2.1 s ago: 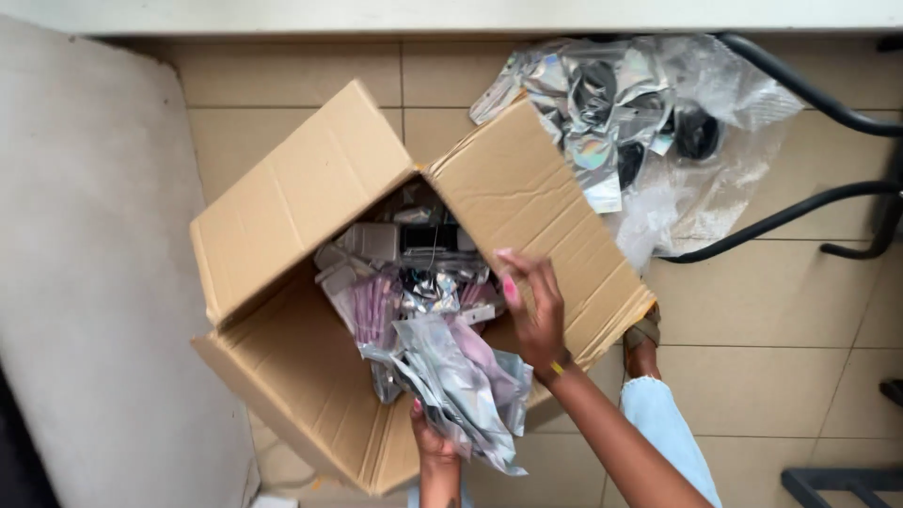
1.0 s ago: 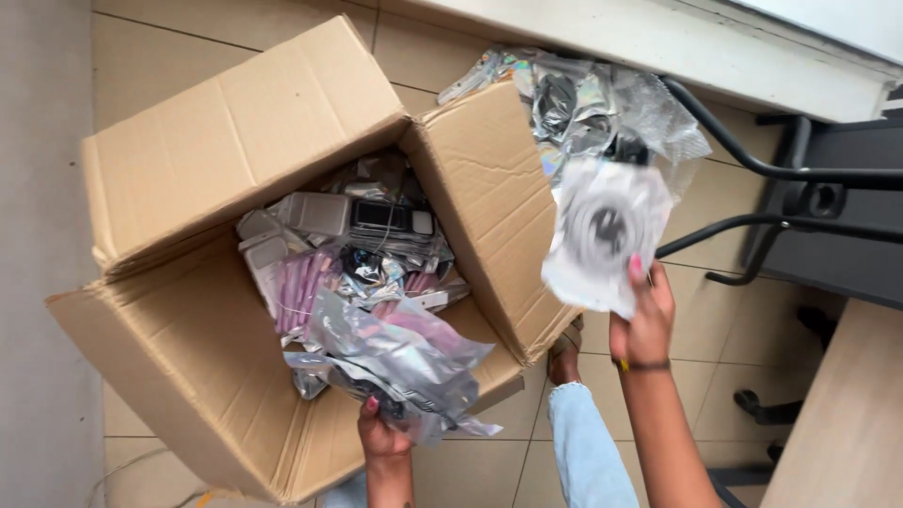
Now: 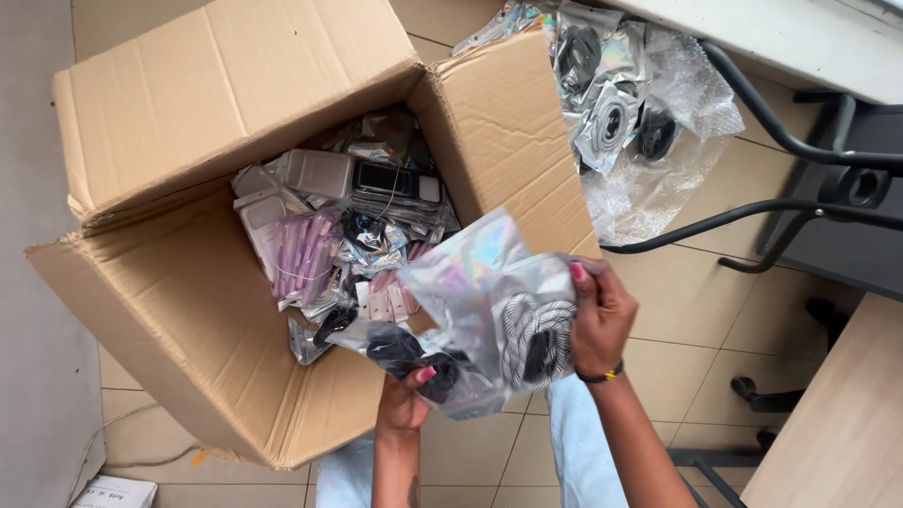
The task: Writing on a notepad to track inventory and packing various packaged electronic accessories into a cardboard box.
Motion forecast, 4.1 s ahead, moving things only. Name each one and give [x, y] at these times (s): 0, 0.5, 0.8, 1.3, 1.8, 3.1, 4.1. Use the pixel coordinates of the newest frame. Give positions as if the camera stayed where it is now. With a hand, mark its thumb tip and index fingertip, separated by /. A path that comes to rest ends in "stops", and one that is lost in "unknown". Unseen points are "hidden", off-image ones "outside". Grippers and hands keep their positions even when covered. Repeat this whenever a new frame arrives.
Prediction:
large cardboard box: [317, 226] [317, 226] [317, 226] [317, 226] [317, 226] [348, 234] [347, 239]
holographic pouch: [466, 268] [618, 123] [599, 94] [599, 94] hidden hidden hidden
pouch with striped braided cable: [533, 332] [699, 197] [712, 195] hidden hidden hidden hidden
pouch with white braided cable: hidden [462, 338] [457, 331] [581, 223] [604, 101] hidden hidden
clear pouch with black cable: [409, 361] [391, 364] [384, 359] [408, 339] [542, 286] hidden hidden
white pouches with coiled black cables: hidden hidden hidden hidden hidden [453, 289] [608, 110]
left hand: [430, 369]/[418, 352] [407, 369]/[396, 343] [401, 366]/[391, 336] [418, 348]/[409, 316] [475, 374]/[482, 343] [225, 333]/[179, 338] [228, 339]/[175, 334]
right hand: [575, 269]/[565, 266] [765, 204]/[756, 202] [805, 190]/[783, 184] [624, 252]/[632, 236] [567, 293]/[567, 276] [461, 319]/[483, 284] [439, 259]/[439, 250]

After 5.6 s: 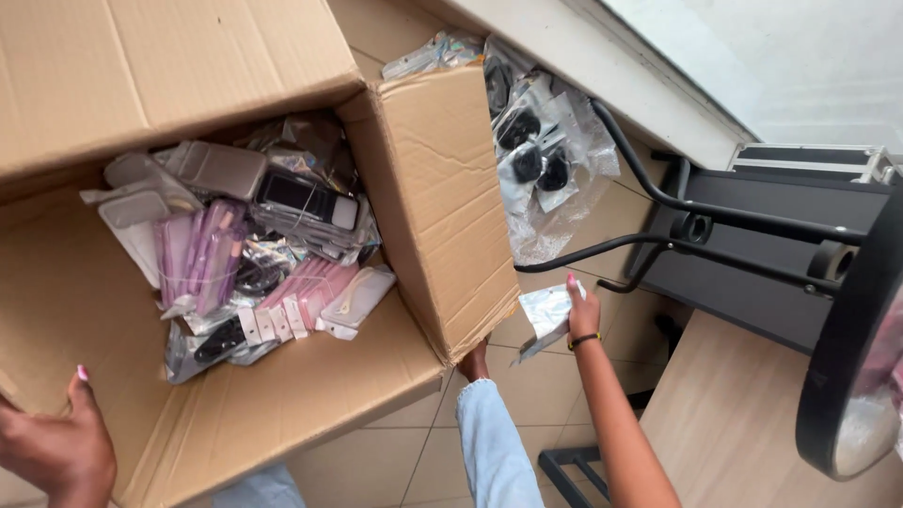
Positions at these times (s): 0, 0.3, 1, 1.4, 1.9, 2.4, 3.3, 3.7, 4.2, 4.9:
large cardboard box: [233, 247] [246, 249] [278, 253] [247, 252] [266, 252] [219, 231] [269, 253] [278, 260] [230, 255] [246, 266]
small silver pouch: [545, 316] [571, 271] hidden hidden hidden hidden hidden hidden hidden hidden
silver pouches with black cable: [212, 344] [212, 344] [215, 342] [220, 342] [199, 306] [591, 248] hidden hidden hidden hidden
bundle of purple phone cases: [199, 257] [199, 257] [199, 257] [199, 257] [199, 257] [199, 257] [199, 257] [186, 245] [225, 246] [207, 242]
right hand: [568, 274]/[573, 296] [613, 243]/[615, 261] [252, 353]/[244, 330] [238, 370]/[245, 314] [244, 333]/[231, 300] [547, 288]/[548, 286] [317, 264]/[317, 243] [155, 268]/[237, 233] [260, 252]/[280, 227] [213, 329]/[200, 322]

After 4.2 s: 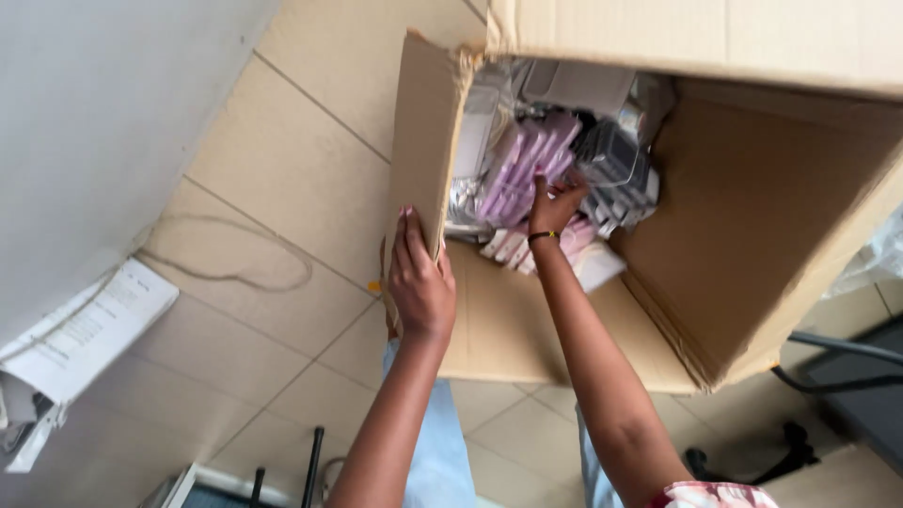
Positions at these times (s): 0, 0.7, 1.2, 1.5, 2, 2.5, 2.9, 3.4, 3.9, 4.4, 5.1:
large cardboard box: [628, 198] [630, 212] [636, 199] [600, 201] [597, 209] [560, 177] [561, 177] [586, 198] [610, 200] [621, 199] [595, 199]
silver pouches with striped cable: hidden [450, 221] [482, 241] [565, 228] [561, 213] [857, 365] outside hidden hidden hidden hidden
holographic pouch with dark cable: hidden hidden hidden hidden hidden [588, 214] [588, 214] [568, 202] outside hidden hidden
left hand: [442, 251]/[411, 217] [443, 250]/[416, 221] [440, 243]/[410, 213] [427, 244]/[399, 215] [425, 245]/[399, 218] [421, 238]/[391, 220] [433, 239]/[405, 226] [427, 240]/[400, 213] [432, 243]/[406, 215] [438, 242]/[411, 212] [431, 250]/[403, 221]
right hand: [536, 183]/[570, 169] [441, 225]/[433, 214] [487, 227]/[481, 204] [595, 223]/[608, 198] [558, 214]/[591, 199] [882, 389]/[879, 361] outside [580, 237]/[600, 234] [872, 395]/[879, 369] [737, 193]/[763, 191] [809, 318]/[836, 314]

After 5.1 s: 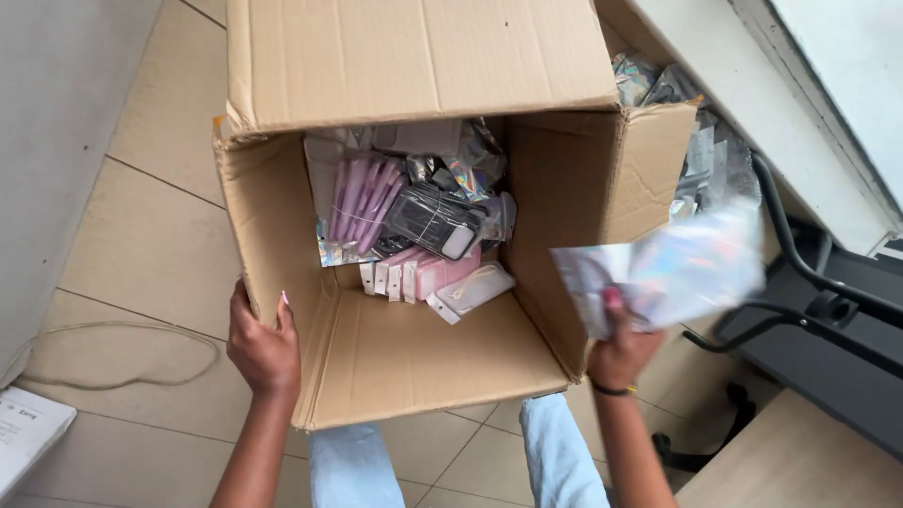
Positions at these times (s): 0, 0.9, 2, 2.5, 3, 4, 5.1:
large cardboard box: [430, 226] [432, 235] [438, 239] [435, 233] [459, 223] [453, 233] [467, 235]
holographic pouch: [473, 162] [524, 204] hidden hidden hidden hidden hidden
holographic pouch: hidden hidden [495, 222] [703, 245] hidden hidden hidden
bundle of black phone cases: [435, 222] [435, 222] [435, 222] [435, 222] [435, 222] [445, 225] [370, 295]
silver pouch with black cable: hidden hidden [482, 161] [482, 161] [462, 162] stops
right hand: [609, 293]/[632, 285] [553, 225]/[561, 212] [512, 226]/[510, 216] [715, 292]/[706, 295] [479, 174]/[483, 166] [484, 240]/[513, 226] [463, 219]/[489, 203]

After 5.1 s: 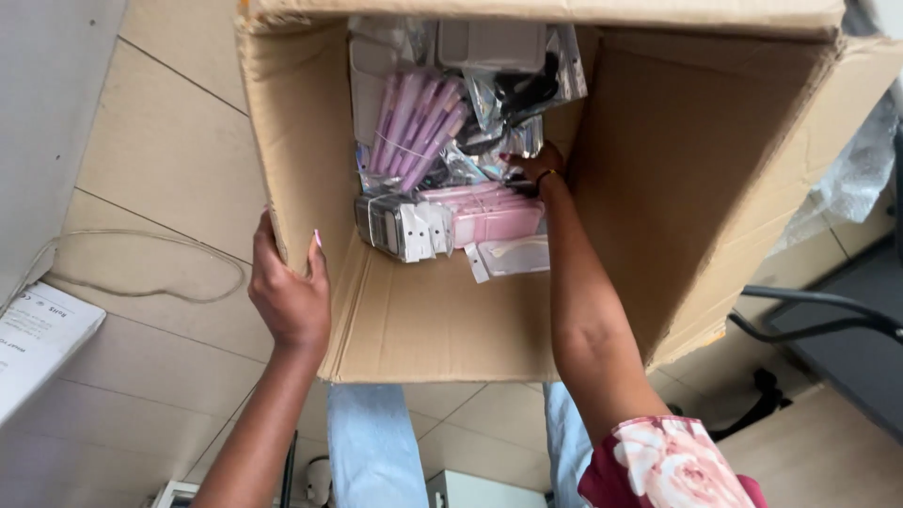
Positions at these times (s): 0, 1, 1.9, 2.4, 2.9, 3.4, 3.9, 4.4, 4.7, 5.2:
large cardboard box: [529, 183] [522, 191] [519, 197] [504, 189] [515, 194] [494, 191] [463, 193] [482, 191] [501, 190] [499, 186]
silver pouch with black cable: [529, 87] [529, 87] [529, 87] [678, 232] hidden hidden hidden hidden hidden hidden
silver pouch with coiled black cable: hidden hidden hidden [479, 130] [483, 142] [547, 194] [853, 345] hidden hidden hidden
holographic pouch with dark grey cable: hidden hidden hidden hidden hidden hidden [488, 181] [488, 181] [453, 173] [518, 189]
left hand: [315, 246]/[268, 220] [315, 243]/[267, 217] [315, 252]/[269, 225] [308, 260]/[259, 234] [314, 253]/[266, 227] [305, 260]/[258, 234] [301, 255]/[255, 235] [306, 257]/[260, 233] stops
right hand: [509, 161]/[541, 144] [527, 198]/[545, 177] [544, 131]/[527, 137] [660, 264]/[675, 244] [520, 147]/[530, 147] [546, 214]/[582, 194] [851, 337]/[829, 314] [719, 307]/[719, 303] [478, 174]/[490, 158] [536, 224]/[558, 216]

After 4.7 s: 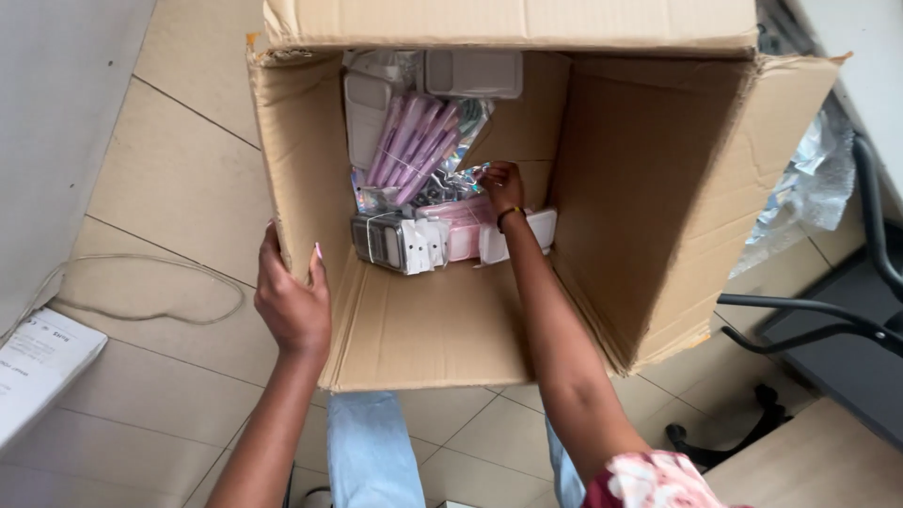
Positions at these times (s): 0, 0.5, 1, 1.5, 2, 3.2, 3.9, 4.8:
large cardboard box: [501, 190] [499, 187] [497, 184] [509, 191] [525, 185] [502, 187] [503, 183] [530, 181]
bundle of purple phone cases: [412, 145] [412, 145] [412, 145] [467, 138] [530, 140] stops
holographic pouch with dark grey cable: [454, 183] [516, 188] hidden hidden hidden hidden hidden hidden
pouch with green cable: [470, 124] [470, 124] [470, 124] [470, 124] [446, 123] hidden hidden hidden
holographic pouch: hidden hidden [390, 183] [390, 183] [390, 183] [390, 183] [643, 228] hidden
holographic pouch with cream cable: hidden hidden [405, 107] [405, 107] [405, 107] [405, 107] [405, 107] [398, 86]
frosted white phone cases: [367, 116] [367, 116] [367, 116] [367, 116] [367, 116] [367, 116] [367, 116] [371, 141]
left hand: [317, 256]/[275, 231] [317, 255]/[275, 229] [320, 253]/[278, 229] [317, 256]/[275, 230] [323, 254]/[280, 225] [322, 252]/[278, 227] [322, 254]/[279, 228] [338, 253]/[297, 222]
right hand: [478, 184]/[489, 169] [535, 223]/[555, 215] [616, 266]/[630, 260] [450, 125]/[523, 127] [448, 145]/[466, 149] [492, 212]/[507, 205] [682, 285]/[709, 274] [384, 108]/[402, 116]

